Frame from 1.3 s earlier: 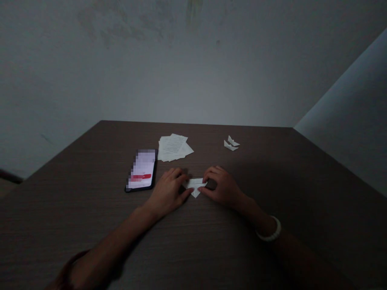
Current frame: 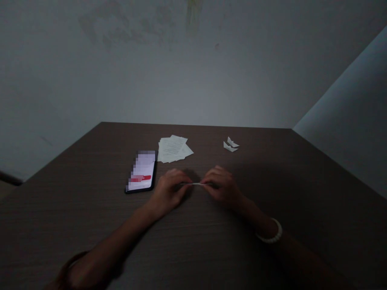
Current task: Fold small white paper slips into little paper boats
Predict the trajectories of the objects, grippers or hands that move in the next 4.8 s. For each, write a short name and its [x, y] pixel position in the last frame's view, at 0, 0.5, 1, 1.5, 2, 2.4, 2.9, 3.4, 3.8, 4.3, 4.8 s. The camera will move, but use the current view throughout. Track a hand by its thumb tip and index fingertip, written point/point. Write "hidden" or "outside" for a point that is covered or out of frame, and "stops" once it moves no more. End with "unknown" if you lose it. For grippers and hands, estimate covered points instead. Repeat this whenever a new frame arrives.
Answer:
small white folded paper slip: [195, 184] [196, 186] [195, 186] [195, 183] [195, 181] [196, 188] [197, 192] stops
left hand: [190, 185]/[192, 186] [190, 192]/[196, 191] [189, 192]/[193, 191] [190, 185]/[190, 185] [190, 182]/[191, 178] [190, 187]/[194, 182] [191, 190]/[194, 187] [190, 189]/[192, 187] [189, 190]/[193, 189] [190, 190]/[193, 193] [188, 195]/[192, 196]

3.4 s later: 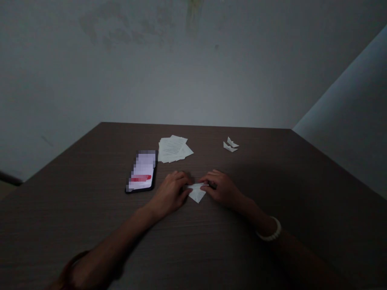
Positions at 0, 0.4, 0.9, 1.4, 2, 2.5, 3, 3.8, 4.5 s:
left hand: [190, 189]/[193, 187] [190, 189]/[193, 189] [190, 190]/[193, 193] [189, 195]/[192, 196] [191, 198]/[197, 193] [192, 197]/[196, 194] [192, 197]/[195, 195] [188, 195]/[194, 192] [191, 187]/[190, 187]
right hand: [202, 188]/[199, 184] [200, 189]/[201, 188] [200, 189]/[198, 190] [203, 189]/[199, 193] [199, 186]/[201, 188] [200, 187]/[201, 188] [204, 186]/[203, 185] [207, 190]/[200, 191] [197, 197]/[195, 196]

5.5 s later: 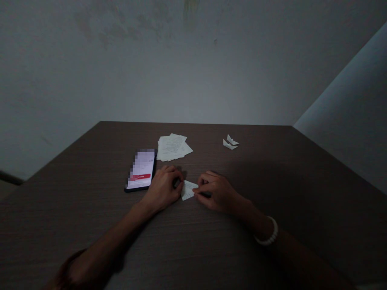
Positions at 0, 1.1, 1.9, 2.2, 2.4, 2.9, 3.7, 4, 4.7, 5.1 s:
small white folded paper slip: [189, 189] [188, 189] [196, 186] [196, 186] [195, 186] [196, 185] [199, 183] [199, 184] stops
left hand: [181, 182]/[184, 183] [175, 181]/[185, 183] [185, 194]/[195, 187] [187, 195]/[195, 188] [186, 194]/[188, 195] [184, 194]/[182, 199] [190, 198]/[192, 198] [190, 198]/[191, 199] [189, 196]/[188, 195] [190, 189]/[185, 191]
right hand: [196, 194]/[194, 195] [197, 193]/[196, 194] [202, 180]/[202, 179] [201, 180]/[203, 179] [202, 180]/[203, 179] [204, 178]/[205, 179] [196, 184]/[202, 178] [204, 179]/[206, 177] [205, 179]/[204, 178] [201, 189]/[203, 184]

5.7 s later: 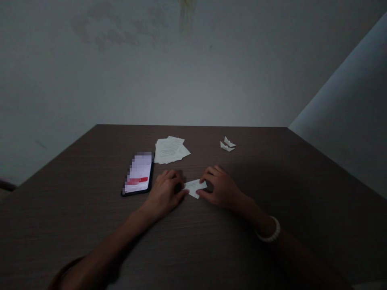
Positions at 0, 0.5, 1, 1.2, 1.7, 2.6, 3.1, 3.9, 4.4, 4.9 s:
left hand: [186, 191]/[182, 189] [186, 191]/[182, 190] [187, 192]/[188, 188] [187, 192]/[187, 187] [184, 183]/[186, 184] [191, 196]/[195, 190] [189, 195]/[187, 199] [192, 191]/[190, 195] stops
right hand: [198, 193]/[201, 184] [201, 192]/[202, 184] [201, 191]/[203, 186] [200, 189]/[203, 186] [203, 181]/[205, 178] [202, 192]/[196, 191] [204, 191]/[204, 192] [200, 189]/[204, 191] stops

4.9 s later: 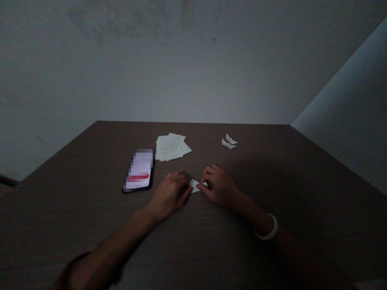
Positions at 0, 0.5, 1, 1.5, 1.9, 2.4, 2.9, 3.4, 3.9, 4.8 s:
left hand: [191, 188]/[187, 192] [191, 188]/[187, 192] [189, 193]/[195, 193] [189, 194]/[194, 193] [189, 194]/[193, 195] [189, 193]/[193, 194] [191, 195]/[198, 194] [190, 195]/[198, 193] [191, 195]/[196, 194] [192, 191]/[195, 194]
right hand: [198, 186]/[202, 185] [198, 186]/[202, 184] [199, 181]/[204, 179] [205, 175]/[207, 176] [204, 182]/[203, 182] [204, 178]/[205, 180] [198, 183]/[199, 184] [200, 182]/[199, 181] [199, 184]/[200, 181] [199, 185]/[200, 182]

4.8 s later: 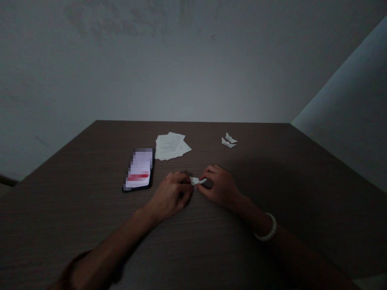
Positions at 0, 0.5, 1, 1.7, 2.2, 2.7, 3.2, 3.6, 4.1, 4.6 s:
left hand: [191, 190]/[195, 193] [191, 191]/[193, 195] [186, 189]/[192, 190] [187, 190]/[191, 189] [180, 186]/[182, 188] [179, 181]/[182, 184] [185, 183]/[187, 184] [186, 187]/[187, 185] [185, 185]/[186, 187] [184, 183]/[186, 187]
right hand: [198, 184]/[200, 181] [203, 180]/[202, 179] [209, 179]/[202, 179] [199, 191]/[199, 190] [198, 189]/[200, 192] [198, 188]/[200, 190] [202, 187]/[197, 187] [200, 187]/[197, 187] [198, 187]/[196, 187] [194, 184]/[198, 186]

